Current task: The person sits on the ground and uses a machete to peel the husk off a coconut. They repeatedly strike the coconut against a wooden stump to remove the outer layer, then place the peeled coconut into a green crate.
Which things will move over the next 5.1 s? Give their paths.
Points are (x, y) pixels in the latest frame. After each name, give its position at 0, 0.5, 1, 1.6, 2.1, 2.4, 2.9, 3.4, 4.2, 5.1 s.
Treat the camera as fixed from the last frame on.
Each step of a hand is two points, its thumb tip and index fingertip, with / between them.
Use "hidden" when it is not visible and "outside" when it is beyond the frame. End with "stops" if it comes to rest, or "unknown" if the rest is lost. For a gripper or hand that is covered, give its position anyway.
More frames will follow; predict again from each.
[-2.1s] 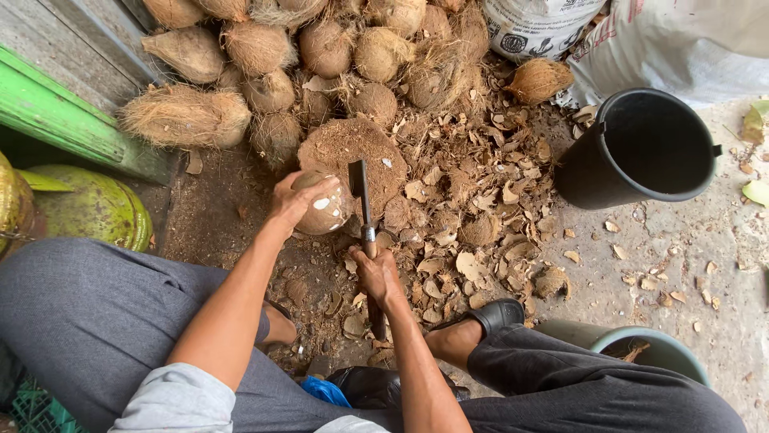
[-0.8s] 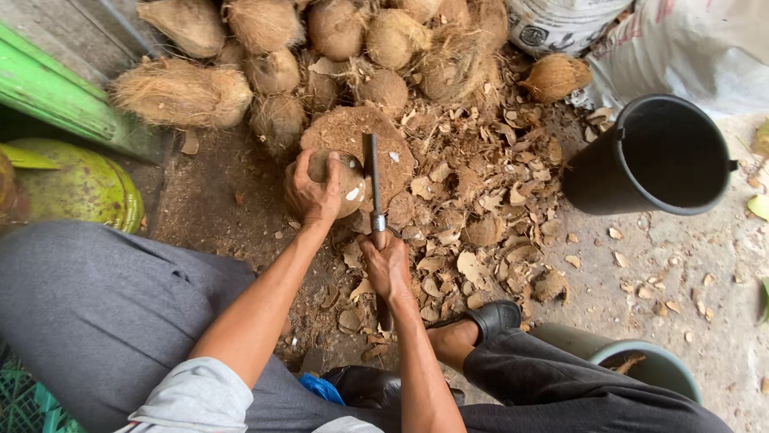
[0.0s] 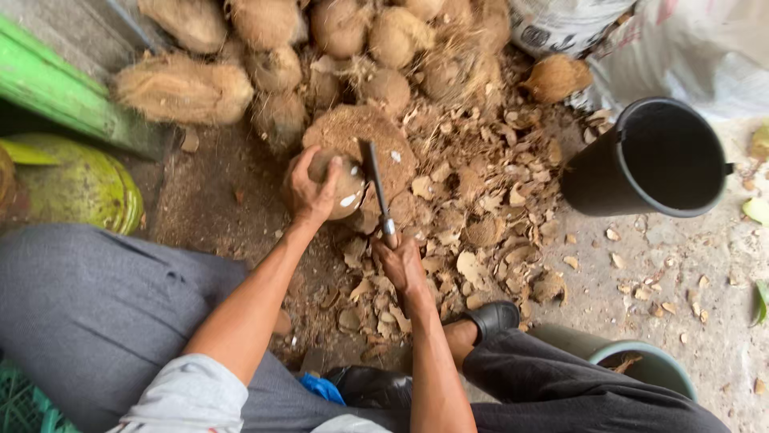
machete with wooden handle: (388, 226) (391, 235) (379, 228) (395, 225) (391, 227) (399, 226) (381, 237) (422, 230) (373, 234) (367, 233)
left hand: (337, 164)/(318, 151) (325, 154)/(306, 156) (336, 148)/(330, 160) (336, 153)/(331, 153) (335, 153)/(331, 157) (335, 153)/(331, 156) (327, 157)/(321, 162) (318, 159)/(319, 171) (312, 157)/(313, 177) (312, 153)/(314, 164)
right hand: (379, 243)/(382, 259) (378, 251)/(391, 257) (369, 238)/(370, 255) (381, 239)/(387, 247) (368, 244)/(374, 257) (377, 235)/(380, 252) (366, 251)/(374, 266) (407, 237)/(410, 256) (365, 240)/(369, 261) (364, 242)/(366, 260)

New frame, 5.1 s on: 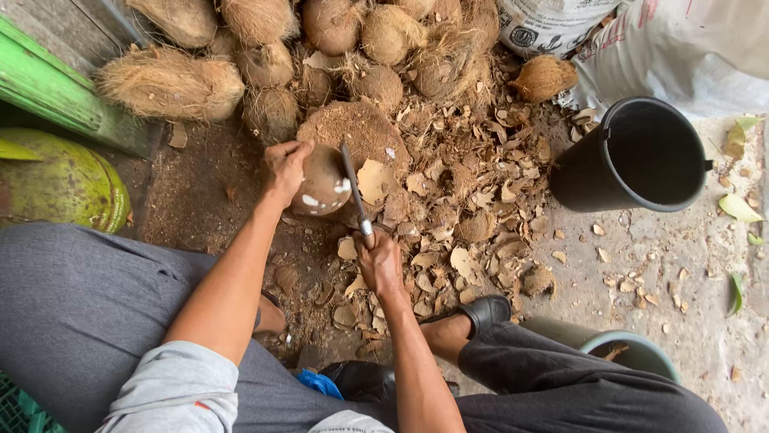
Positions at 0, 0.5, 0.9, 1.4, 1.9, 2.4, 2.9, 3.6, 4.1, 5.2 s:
machete with wooden handle: (365, 226) (365, 221) (377, 222) (359, 229) (380, 227) (380, 223) (373, 226) (412, 212) (483, 212) (473, 223)
smooth peeled coconut with white spots: (320, 182) (324, 190) (328, 184) (327, 181) (330, 190) (328, 188) (329, 187) (363, 207) (444, 228) outside
left hand: (310, 145)/(312, 157) (304, 155)/(297, 176) (304, 150)/(310, 164) (301, 147)/(304, 168) (300, 147)/(305, 163) (300, 147)/(305, 162) (299, 148)/(301, 163) (327, 157)/(358, 165) (467, 219)/(415, 166) (14, 396)/outside
right hand: (363, 235)/(365, 253) (350, 239)/(356, 255) (367, 231)/(371, 248) (360, 241)/(365, 257) (367, 230)/(372, 249) (370, 229)/(370, 246) (365, 231)/(367, 250) (414, 215)/(386, 227) (483, 239)/(461, 213) (443, 224)/(436, 231)

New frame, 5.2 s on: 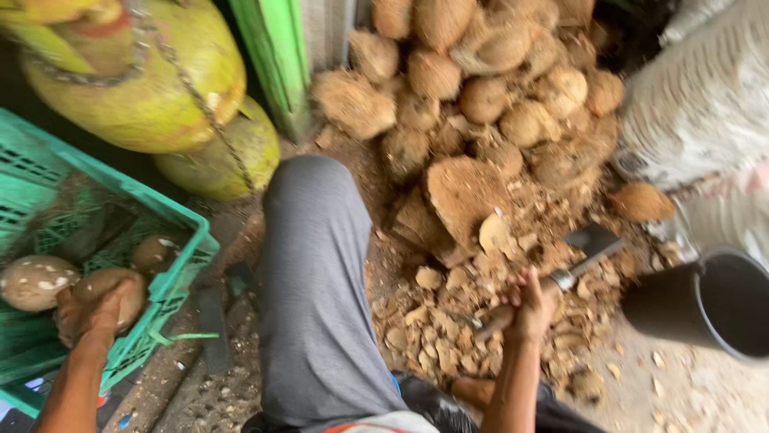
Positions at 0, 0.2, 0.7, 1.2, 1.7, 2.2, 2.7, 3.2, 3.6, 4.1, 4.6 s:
machete with wooden handle: (561, 279) (533, 272) (483, 266) (481, 270) (487, 255) (509, 249) (497, 247) (484, 249) (483, 251) (483, 251) (502, 250)
smooth peeled coconut with white spots: (108, 301) (114, 295) (132, 305) (132, 305) hidden hidden hidden hidden hidden hidden hidden
pale fibrous coconut: hidden hidden hidden hidden hidden hidden hidden (440, 34) (440, 34) (432, 47) (481, 139)
round brown hairy coconut: (442, 18) (442, 18) (442, 18) (442, 18) (442, 18) (442, 18) outside (398, 135) (337, 144) stops
left hand: (129, 276)/(94, 283) (147, 280)/(113, 285) (162, 224)/(140, 219) (285, 107)/(287, 96) (430, 90)/(419, 78) (497, 9)/(450, 2) (497, 2)/outside (418, 145)/(395, 105) (410, 100)/(377, 61) (418, 81)/(386, 38) (468, 180)/(452, 130)
right hand: (532, 271)/(522, 275) (500, 272)/(501, 283) (458, 277)/(457, 287) (455, 276)/(451, 284) (464, 260)/(456, 266) (482, 257)/(479, 268) (469, 253)/(468, 273) (458, 255)/(457, 273) (460, 254)/(460, 274) (462, 254)/(459, 256) (479, 262)/(476, 268)

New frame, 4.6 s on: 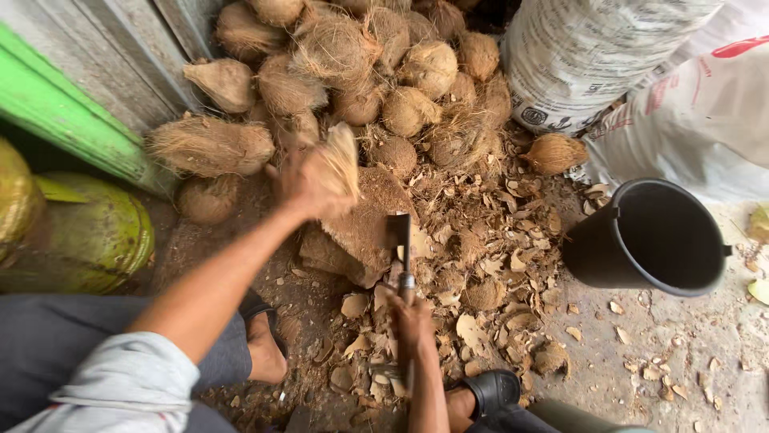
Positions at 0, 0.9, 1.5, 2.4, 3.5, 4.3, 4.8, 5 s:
machete with wooden handle: (406, 283) (383, 322) (422, 312) (414, 307) (426, 347) stops
pale fibrous coconut: (324, 174) (342, 241) (348, 240) (316, 245) (339, 231) (355, 234) (341, 237) (343, 243)
left hand: (353, 206)/(318, 149) (349, 201)/(350, 201) (356, 208)/(354, 210) (355, 242)/(331, 191) (365, 200)/(355, 182) (368, 205)/(342, 185) (360, 199)/(338, 182) (354, 208)/(340, 197)
right hand: (393, 293)/(391, 301) (370, 307)/(367, 324) (391, 292)/(389, 311) (399, 296)/(428, 283) (328, 290)/(336, 313) (542, 389)/(547, 393) (594, 386)/(605, 372) (444, 288)/(453, 297)

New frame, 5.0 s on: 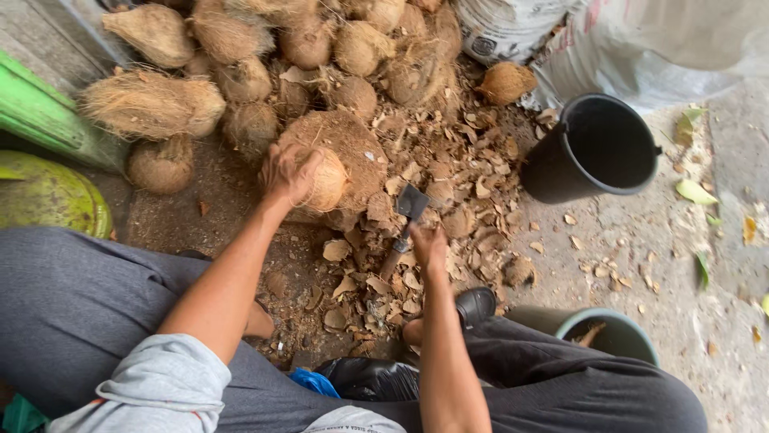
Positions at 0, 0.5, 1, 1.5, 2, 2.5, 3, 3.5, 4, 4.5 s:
machete with wooden handle: (401, 239) (391, 240) (398, 220) (366, 229) (381, 216) (380, 230) (358, 222) (362, 225) (366, 204) (356, 227)
pale fibrous coconut: (314, 179) (312, 182) (316, 185) (318, 186) (327, 188) (330, 192) (332, 182) (328, 191) (324, 169) (326, 190)
left hand: (319, 156)/(304, 152) (302, 148)/(298, 170) (314, 154)/(309, 175) (308, 149)/(308, 178) (326, 158)/(319, 176) (320, 162)/(320, 177) (328, 153)/(322, 170) (325, 157)/(317, 171) (325, 173)/(321, 187) (319, 154)/(322, 165)
right hand: (413, 218)/(423, 227) (387, 249)/(399, 248) (411, 227)/(412, 222) (379, 239)/(377, 244) (378, 230)/(379, 250) (373, 228)/(369, 242) (364, 225)/(365, 239) (352, 231)/(357, 244) (351, 227)/(356, 247) (353, 236)/(355, 253)

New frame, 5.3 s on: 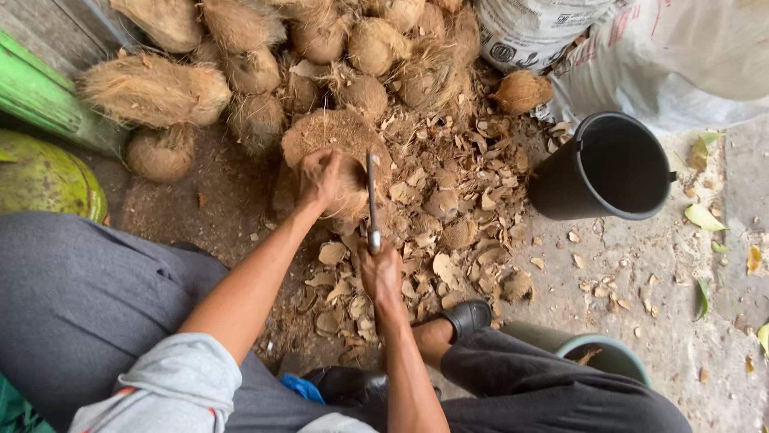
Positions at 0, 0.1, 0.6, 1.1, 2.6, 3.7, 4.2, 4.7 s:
machete with wooden handle: (374, 237) (388, 245) (407, 222) (381, 230) (363, 225) (378, 223) (354, 221) (364, 224)
pale fibrous coconut: (335, 185) (332, 197) (338, 185) (315, 193) (316, 180) stops
left hand: (333, 154)/(335, 173) (333, 149)/(335, 159) (338, 172)/(330, 187) (337, 162)/(320, 167) (323, 156)/(321, 173) (311, 151)/(305, 175) (311, 148)/(308, 165) (309, 156)/(297, 175)
right hand: (369, 236)/(367, 249) (371, 236)/(372, 250) (380, 238)/(381, 247) (370, 228)/(373, 231) (355, 238)/(355, 251) (353, 232)/(354, 242) (354, 226)/(348, 235) (353, 237)/(357, 255)

